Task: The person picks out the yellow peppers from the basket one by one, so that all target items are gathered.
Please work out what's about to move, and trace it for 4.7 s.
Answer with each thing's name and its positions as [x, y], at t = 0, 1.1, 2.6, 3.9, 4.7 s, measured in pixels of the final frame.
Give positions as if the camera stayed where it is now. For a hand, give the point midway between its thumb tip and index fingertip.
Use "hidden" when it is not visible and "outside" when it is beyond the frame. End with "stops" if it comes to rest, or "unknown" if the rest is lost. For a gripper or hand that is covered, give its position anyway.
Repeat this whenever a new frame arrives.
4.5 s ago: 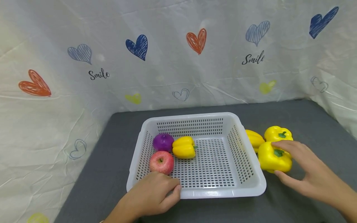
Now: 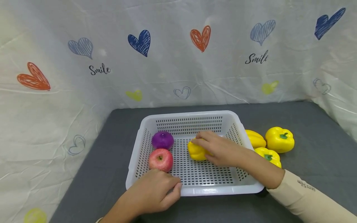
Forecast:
yellow bell pepper: [199, 150] [208, 158] [211, 164] [238, 161] [257, 160]
right hand: [197, 150] [204, 161] [205, 167] [230, 161] [248, 162]

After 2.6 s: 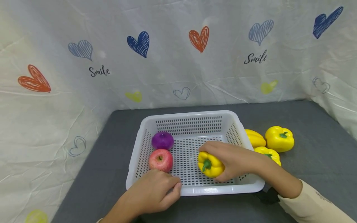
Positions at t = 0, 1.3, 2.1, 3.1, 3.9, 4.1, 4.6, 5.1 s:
yellow bell pepper: [211, 164] [237, 160] [256, 158] [279, 161] [301, 160] [302, 159] [299, 158] hidden
right hand: [205, 166] [230, 161] [247, 161] [271, 163] [293, 159] [294, 158] [292, 156] unknown

